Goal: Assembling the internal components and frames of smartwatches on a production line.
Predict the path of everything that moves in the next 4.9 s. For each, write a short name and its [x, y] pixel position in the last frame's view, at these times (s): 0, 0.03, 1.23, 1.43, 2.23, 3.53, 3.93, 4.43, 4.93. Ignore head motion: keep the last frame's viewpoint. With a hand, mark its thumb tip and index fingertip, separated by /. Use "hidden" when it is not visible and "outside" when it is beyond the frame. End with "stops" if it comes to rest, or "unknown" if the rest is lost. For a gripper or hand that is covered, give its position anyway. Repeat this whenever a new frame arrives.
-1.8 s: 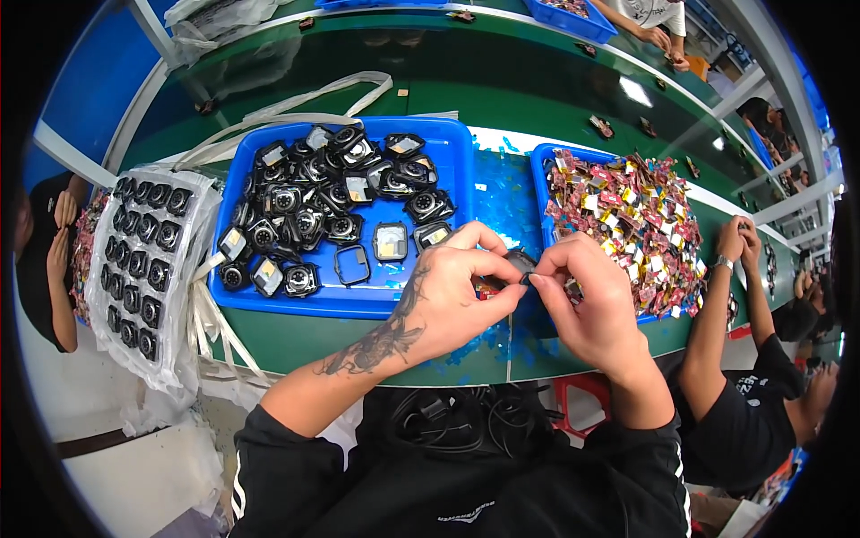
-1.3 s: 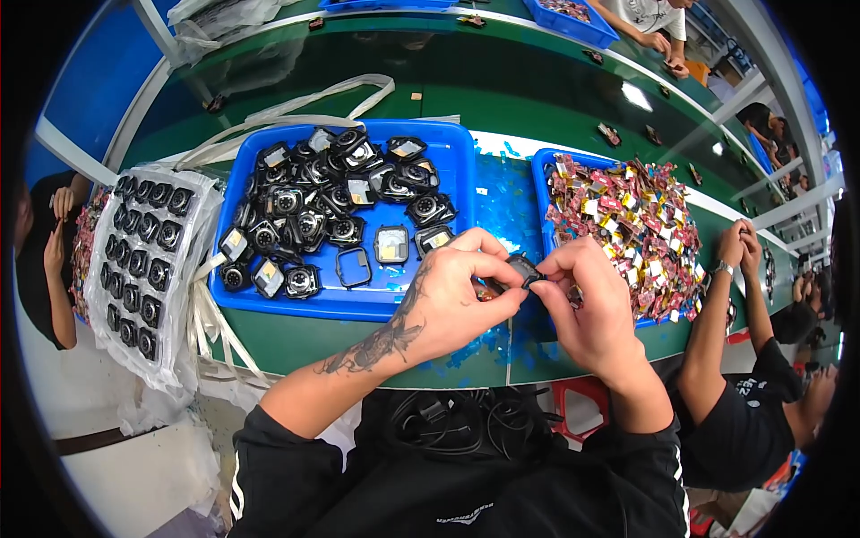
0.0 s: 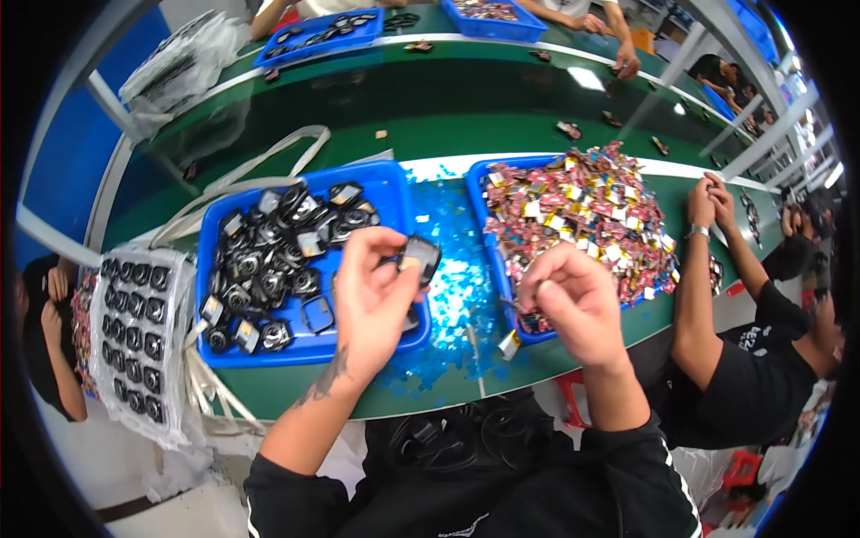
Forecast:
black smartwatch case with screen: [419, 258] [429, 259] [476, 268] [479, 271] [484, 274] [472, 287] [470, 288] [469, 280] [464, 282]
red circuit board with battery: [515, 320] [533, 322] hidden hidden hidden [491, 310] [484, 311] [473, 299] [470, 298]
left hand: [426, 269]/[415, 237] [422, 269]/[405, 233] [456, 296]/[458, 249] [459, 301]/[463, 253] [461, 305]/[467, 259] [474, 305]/[485, 279] [476, 311]/[485, 288] [470, 301]/[478, 260] [469, 297]/[464, 244]
right hand: [529, 291]/[524, 283] [528, 294]/[521, 285] [482, 292]/[481, 276] [482, 291]/[485, 281] [485, 289]/[488, 283] [506, 297]/[505, 287] [503, 302]/[509, 280] [494, 290]/[516, 257] [491, 293]/[512, 249]

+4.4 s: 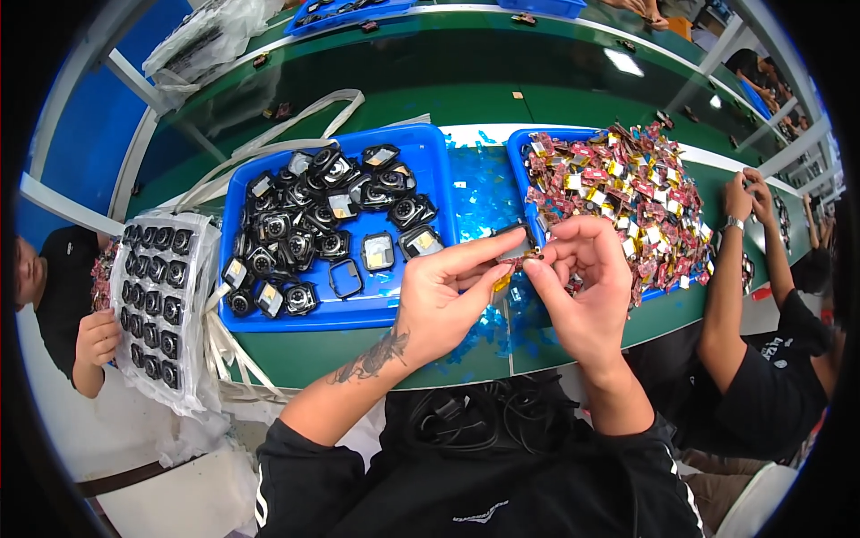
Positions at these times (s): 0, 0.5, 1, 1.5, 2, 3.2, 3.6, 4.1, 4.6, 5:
black smartwatch case with screen: [512, 245] [508, 247] [471, 236] [449, 146] [549, 99] stops
red circuit board with battery: [517, 265] [514, 264] [467, 268] [436, 165] [536, 94] stops
black smartwatch case with screen: [378, 252] [378, 252] [378, 252] hidden hidden [481, 239] [490, 246] [462, 224] [480, 230] [481, 224]
red circuit board with battery: hidden hidden hidden hidden hidden [519, 269] [510, 291] [491, 258] [512, 259] [496, 270]
left hand: [506, 272]/[516, 230] [504, 268]/[502, 212] [501, 255]/[489, 203] [427, 211]/[412, 180] [376, 236]/[376, 216] [507, 281]/[509, 271] [507, 286]/[510, 282] [491, 251]/[499, 242] [493, 254]/[504, 226] [481, 243]/[490, 209]
right hand: [531, 263]/[556, 230] [528, 266]/[552, 221] [520, 246]/[525, 190] [491, 149]/[488, 112] [528, 90]/[534, 74] [532, 274]/[532, 263] [538, 266]/[530, 268] [526, 245]/[529, 220] [517, 242]/[516, 225] [496, 244]/[499, 228]

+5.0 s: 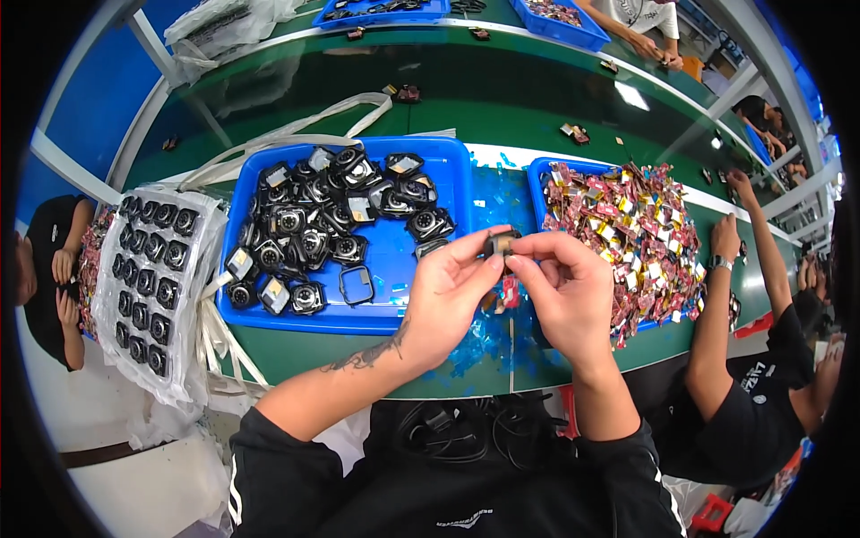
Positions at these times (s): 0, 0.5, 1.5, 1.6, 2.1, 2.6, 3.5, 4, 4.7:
black smartwatch case with screen: [501, 245] [516, 255] [506, 249] [515, 255] [518, 276] [519, 292] [520, 274] [530, 199] [587, 129]
red circuit board with battery: [509, 291] [521, 301] [517, 288] [513, 293] [533, 302] [529, 305] [522, 298] [528, 224] [580, 119]
left hand: [498, 263]/[507, 231] [505, 279]/[513, 241] [489, 269]/[490, 220] [493, 276]/[506, 235] [503, 303]/[524, 279] [511, 313]/[519, 303] [509, 299]/[520, 255] [464, 233]/[468, 170] [401, 185]/[410, 167]
right hand: [512, 266]/[517, 251] [522, 270]/[527, 262] [529, 285]/[549, 263] [534, 298]/[537, 285] [547, 295]/[540, 284] [544, 306]/[550, 297] [520, 291]/[548, 274] [531, 207]/[538, 166] [587, 144]/[586, 140]

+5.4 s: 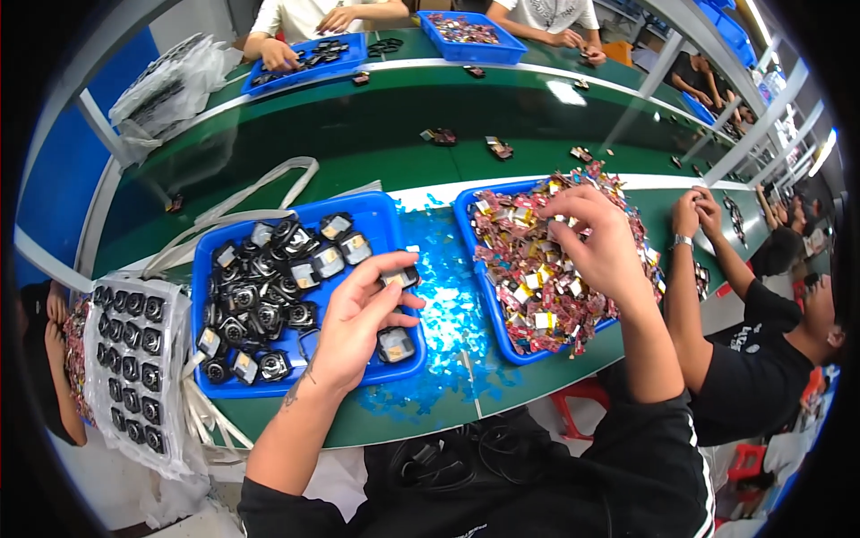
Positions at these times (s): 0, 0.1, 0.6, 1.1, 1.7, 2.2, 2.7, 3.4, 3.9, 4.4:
black smartwatch case with screen: [399, 277] [396, 281] [364, 281] [420, 302] [411, 314] [402, 325] [395, 316] [430, 289] [435, 290] [442, 297]
red circuit board with battery: hidden hidden [528, 250] [452, 310] [462, 325] hidden hidden hidden hidden hidden
left hand: [399, 283]/[405, 253] [402, 290]/[404, 255] [372, 286]/[365, 255] [447, 326]/[446, 311] [442, 315]/[451, 320] [407, 310]/[406, 285] [406, 313]/[403, 299] [427, 309]/[421, 262] [432, 319]/[431, 271] [431, 323]/[433, 274]
right hand: [557, 220]/[551, 210] [564, 224]/[558, 214] [546, 254]/[552, 248] [461, 315]/[464, 308] [467, 319]/[456, 293] [445, 328]/[443, 319] [434, 330]/[438, 322] [462, 311]/[466, 299] [454, 307]/[454, 298] [453, 310]/[470, 308]

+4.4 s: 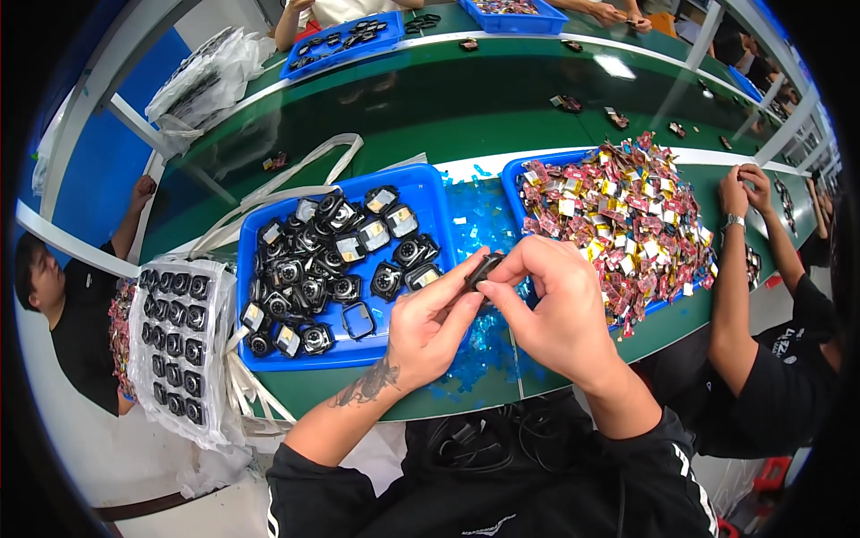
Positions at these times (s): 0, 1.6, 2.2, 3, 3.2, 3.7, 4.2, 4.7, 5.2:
black smartwatch case with screen: [485, 272] [488, 279] [488, 271] [524, 125] stops
red circuit board with battery: hidden [495, 278] [485, 276] [513, 116] stops
black smartwatch case with screen: [387, 280] [387, 280] [387, 280] hidden hidden hidden [427, 262] [434, 253] [441, 262]
red circuit board with battery: hidden hidden hidden hidden hidden hidden [605, 172] [494, 278] [487, 298]
left hand: [472, 298]/[474, 247] [488, 299]/[485, 248] [483, 292]/[481, 249] [384, 295]/[375, 269] [383, 265]/[384, 266] [399, 242]/[396, 209] [421, 257]/[428, 234] [473, 289]/[476, 252] [472, 288]/[482, 275]
right hand: [494, 284]/[511, 282] [511, 296]/[530, 263] [499, 288]/[510, 253] [521, 117]/[523, 109] [565, 207]/[565, 193] [544, 193]/[550, 182] [610, 181]/[601, 178] [505, 271]/[494, 268] [499, 298]/[494, 281]

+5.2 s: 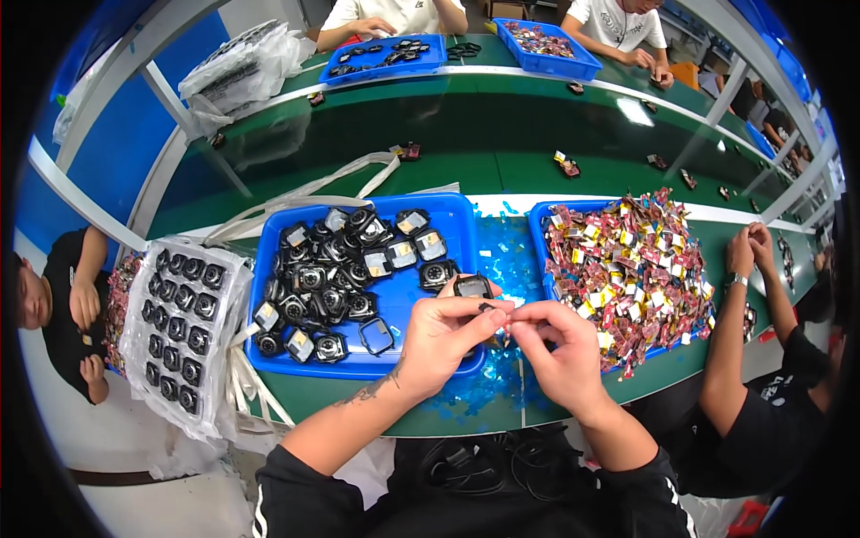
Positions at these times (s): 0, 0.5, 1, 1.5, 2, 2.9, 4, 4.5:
black smartwatch case with screen: [472, 288] [477, 297] [471, 285] [488, 293] [504, 281] [512, 297] [504, 300] [503, 299]
red circuit board with battery: [507, 327] [514, 327] [503, 307] [546, 328] [528, 320] hidden [524, 320] [520, 332]
left hand: [495, 316]/[505, 305] [512, 341]/[505, 325] [504, 323]/[505, 309] [487, 298]/[496, 266] [515, 301]/[519, 263] [500, 325]/[507, 283] [497, 324]/[526, 307] [503, 328]/[513, 308]
right hand: [517, 328]/[515, 312] [519, 324]/[523, 322] [537, 295]/[527, 274] [557, 311]/[557, 305] [544, 289]/[540, 294] [520, 316]/[523, 310] [530, 321]/[535, 308] [533, 332]/[535, 323]

